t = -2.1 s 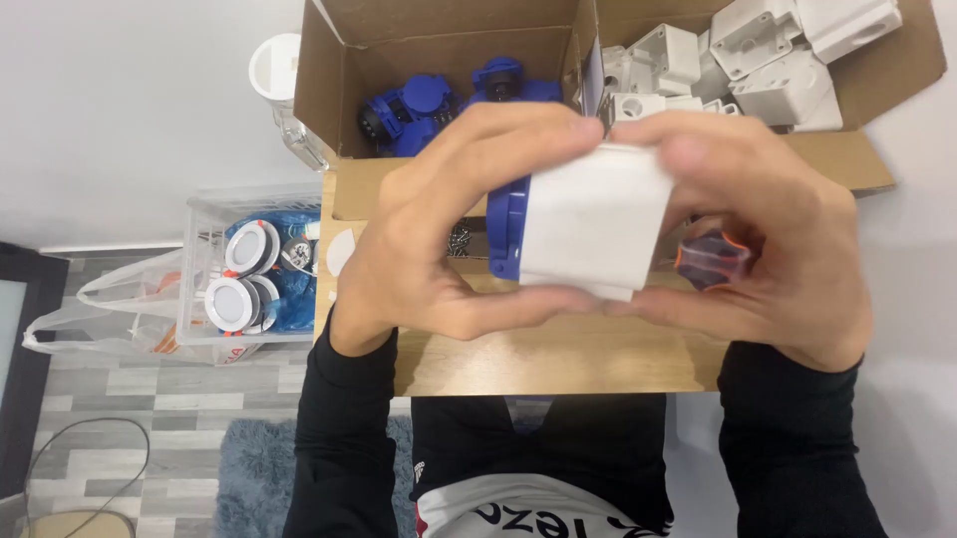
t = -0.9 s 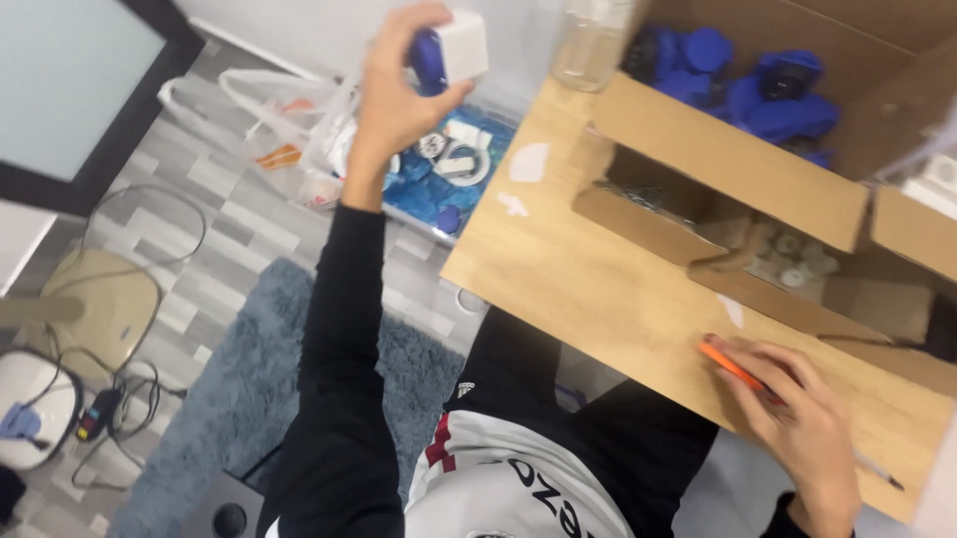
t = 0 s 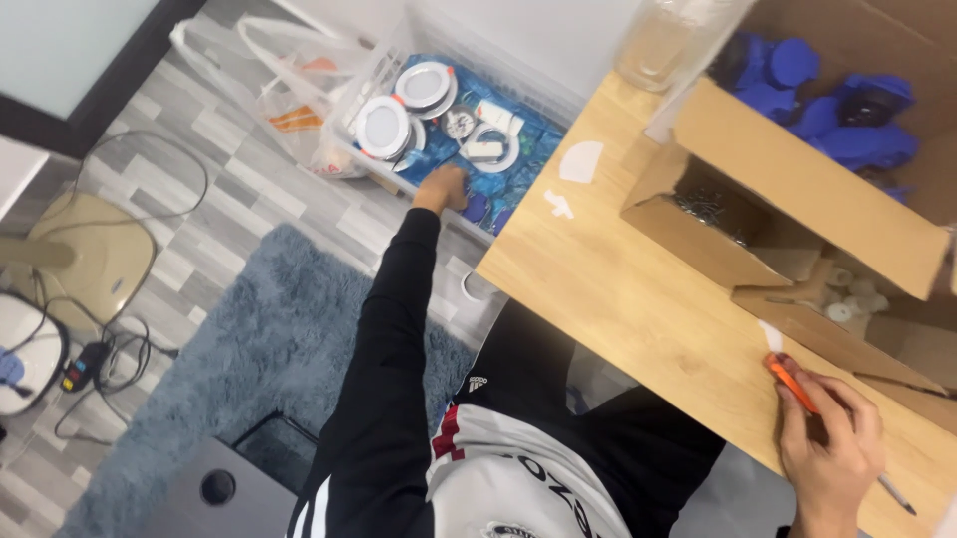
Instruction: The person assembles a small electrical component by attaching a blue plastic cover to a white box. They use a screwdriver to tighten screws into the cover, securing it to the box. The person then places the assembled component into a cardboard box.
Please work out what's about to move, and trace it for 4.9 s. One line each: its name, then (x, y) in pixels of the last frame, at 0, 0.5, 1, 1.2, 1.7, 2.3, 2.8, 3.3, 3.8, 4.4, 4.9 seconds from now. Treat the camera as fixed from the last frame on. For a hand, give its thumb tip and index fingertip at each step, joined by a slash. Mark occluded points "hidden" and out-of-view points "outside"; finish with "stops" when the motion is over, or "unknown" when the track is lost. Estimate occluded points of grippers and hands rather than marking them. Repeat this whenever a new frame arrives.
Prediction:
blue plastic socket cover: hidden hidden hidden hidden (928, 135) (742, 372) (737, 386) (742, 391) (748, 391) (766, 391) (757, 390)
black rubber gasket: hidden hidden hidden hidden hidden hidden hidden hidden (867, 424) (763, 384) (760, 385)
left hand: (461, 198)/(465, 188) (677, 36)/outside (773, 106)/(762, 79) (757, 102)/(763, 67) outside (731, 409)/(729, 385) (734, 422)/(713, 410) (731, 438)/(718, 413) (736, 422)/(747, 367) (742, 396)/(760, 404) (740, 389)/(753, 396)
right hand: (786, 373)/(801, 376) (795, 384)/(801, 370) (812, 400)/(840, 388) (823, 406)/(848, 392) outside outside (953, 376)/outside outside (875, 443)/(921, 455) (778, 415)/(781, 400) (763, 404)/(775, 398)

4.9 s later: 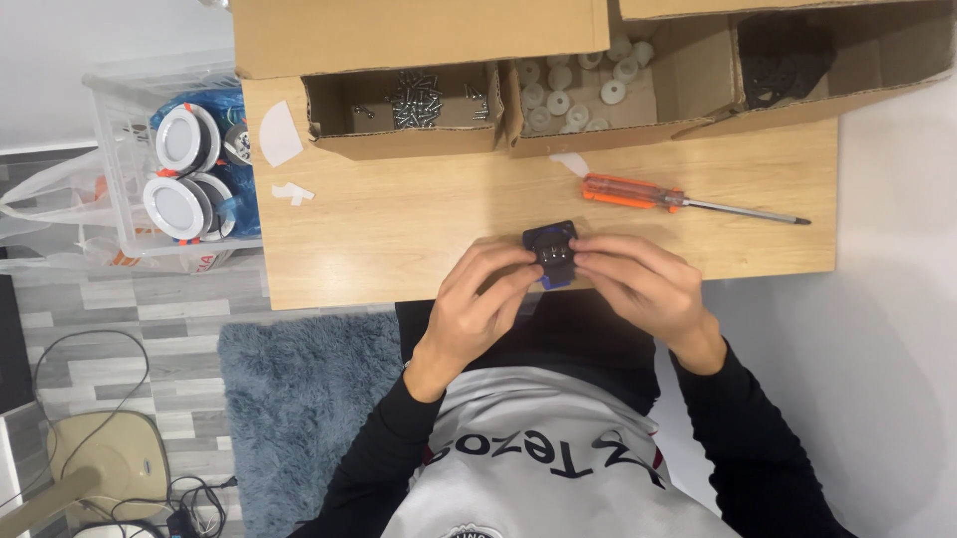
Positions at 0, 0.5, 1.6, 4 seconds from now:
blue plastic socket cover: (552, 256) (552, 257) (555, 256) (511, 257)
black rubber gasket: (552, 250) (552, 251) (555, 253) (513, 252)
left hand: (535, 267)/(544, 269) (537, 271)/(551, 271) (537, 272)/(542, 267) (529, 291)/(489, 227)

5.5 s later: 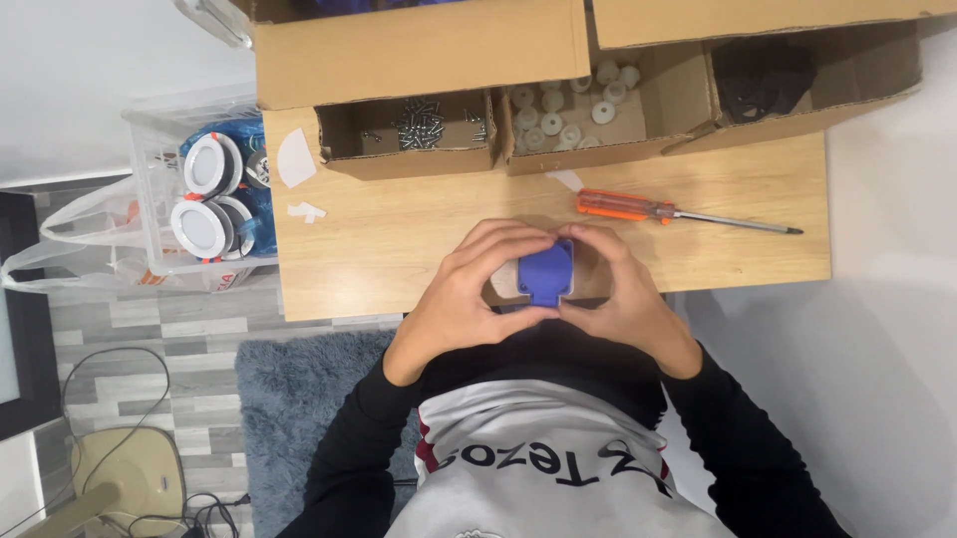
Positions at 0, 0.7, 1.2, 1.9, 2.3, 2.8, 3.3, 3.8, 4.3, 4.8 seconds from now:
white plastic box: (570, 269) (546, 265) (542, 274) (539, 276) (540, 277) (542, 275) (544, 278) (547, 270) (548, 267) (544, 280)
small white round plug: hidden hidden hidden hidden hidden hidden (605, 110) (625, 262) (613, 281) (587, 288)
left hand: (559, 312)/(556, 241) (564, 301)/(558, 243) (564, 305)/(554, 251) (563, 311)/(548, 254) (550, 310)/(549, 253) (556, 309)/(547, 260) (564, 309)/(579, 268) (561, 297)/(581, 258) (565, 305)/(577, 260) (563, 310)/(561, 256)
right hand: (540, 302)/(571, 222) (537, 300)/(567, 218) (594, 163)/(580, 125) (571, 87)/(628, 129) (561, 68)/(582, 93) (572, 94)/(594, 104) (603, 121)/(615, 115) (617, 280)/(626, 263) (616, 296)/(611, 276) (590, 298)/(595, 280)

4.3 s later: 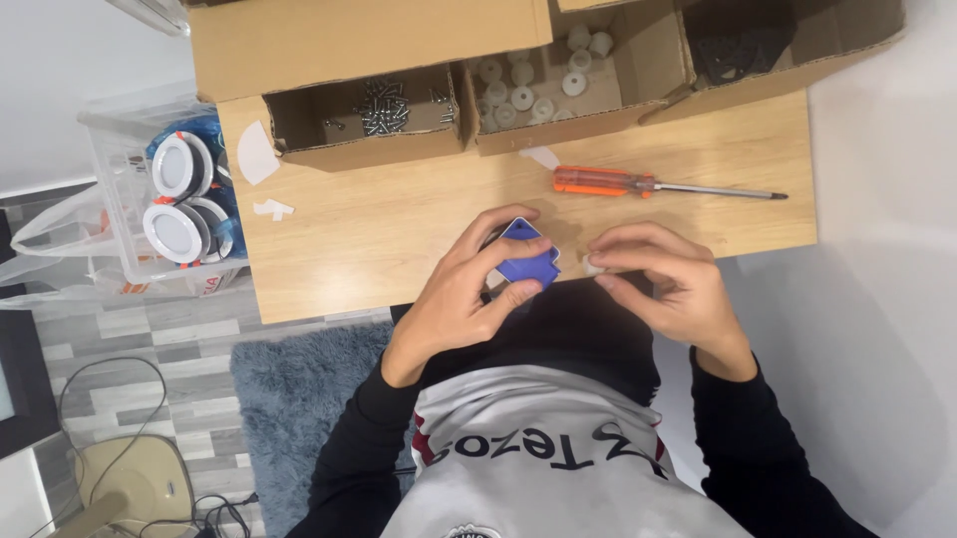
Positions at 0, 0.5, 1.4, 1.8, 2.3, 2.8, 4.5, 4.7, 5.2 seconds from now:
orange-handled screwdriver: (659, 185) (659, 185) (659, 185) (659, 185) (659, 185) (659, 185) hidden (459, 73) (513, 90)
blue plastic socket cover: (526, 256) (520, 265) (526, 293) (537, 309) (563, 332) (554, 351) (530, 232) stops
white plastic box: (523, 253) (520, 265) (529, 266) (540, 274) (556, 287) (550, 305) (510, 233) stops
small white round plug: (592, 263) (566, 272) (571, 283) hidden hidden hidden hidden hidden hidden
left hand: (543, 291)/(553, 243) (543, 296)/(536, 241) (546, 308)/(544, 279) (550, 315)/(554, 302) (575, 353)/(591, 354) (562, 355)/(582, 361) (537, 251)/(536, 207) (538, 249)/(528, 200) (548, 256)/(538, 209)
right hand: (596, 278)/(590, 258) (570, 282)/(573, 263) (567, 289)/(570, 278) (585, 282)/(576, 271) (602, 257)/(583, 307) (599, 288)/(587, 288) unknown

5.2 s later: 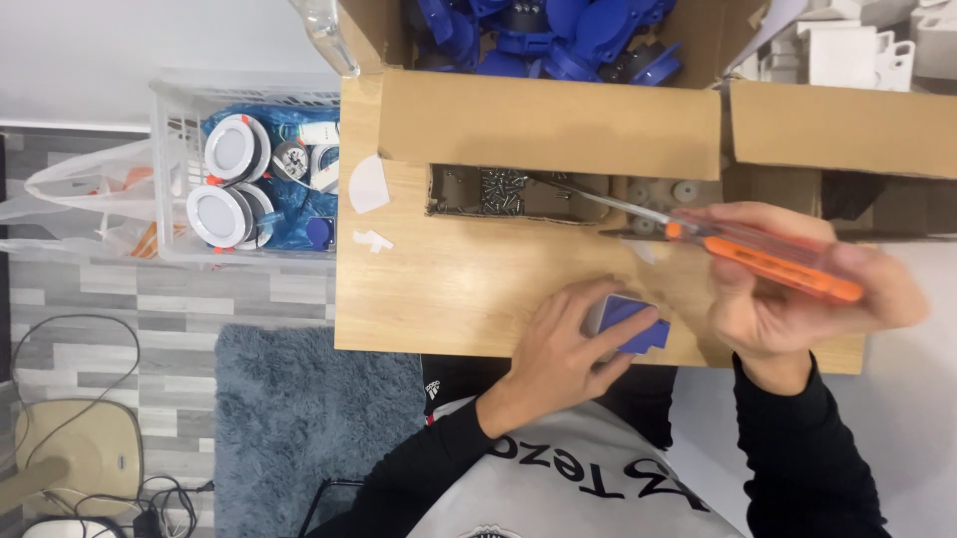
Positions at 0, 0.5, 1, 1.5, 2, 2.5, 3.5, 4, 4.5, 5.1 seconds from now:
orange-handled screwdriver: (691, 235) (760, 289) (825, 367) (827, 345) (800, 328) (835, 327) (865, 370) (815, 359) (832, 375) (818, 364)
blue plastic socket cover: (632, 324) (643, 341) (643, 341) (643, 341) (643, 341) (643, 341) (646, 351) stops
white plastic box: (603, 317) (621, 332) (621, 332) (621, 332) (621, 332) (621, 332) (620, 349) (615, 346) stops
small metal screw: (526, 176) (593, 235) (621, 307) (605, 313) (611, 316) (654, 360) (701, 366) (702, 362) (737, 376) (712, 366)
left hand: (635, 348)/(652, 315) (631, 363)/(616, 316) (612, 304)/(609, 275) (599, 315)/(605, 307) (598, 318)/(605, 314) (642, 378)/(651, 351) (656, 386)/(671, 338) (656, 396)/(662, 337) stops
right hand: (741, 243)/(779, 239) (823, 335)/(934, 347) (938, 434)/outside outside (923, 365)/outside (955, 340)/outside (919, 388)/(920, 339) (875, 376)/(804, 353) (783, 381)/outside (799, 404)/(907, 386)

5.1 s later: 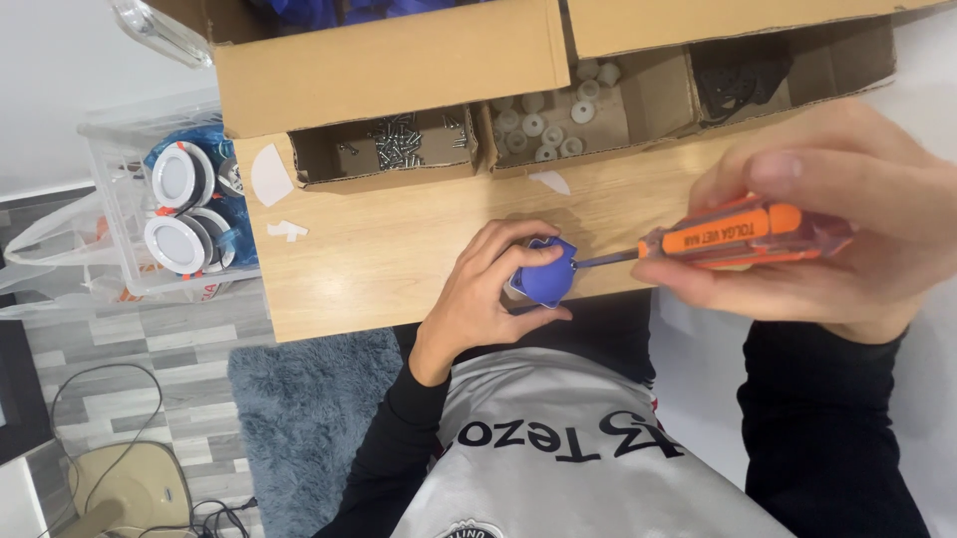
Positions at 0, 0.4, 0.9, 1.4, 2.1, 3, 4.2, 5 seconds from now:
orange-handled screwdriver: (695, 242) (699, 247) (683, 254) (687, 266) (692, 273) (695, 287) (698, 313) (662, 327)
right hand: (663, 283)/(754, 236) (737, 239)/(703, 213) (631, 276)/(732, 238) (717, 278)/(665, 236) (632, 308)/(747, 232) (605, 319)/(761, 261) (728, 315)/(696, 286) (691, 323)/(612, 308)

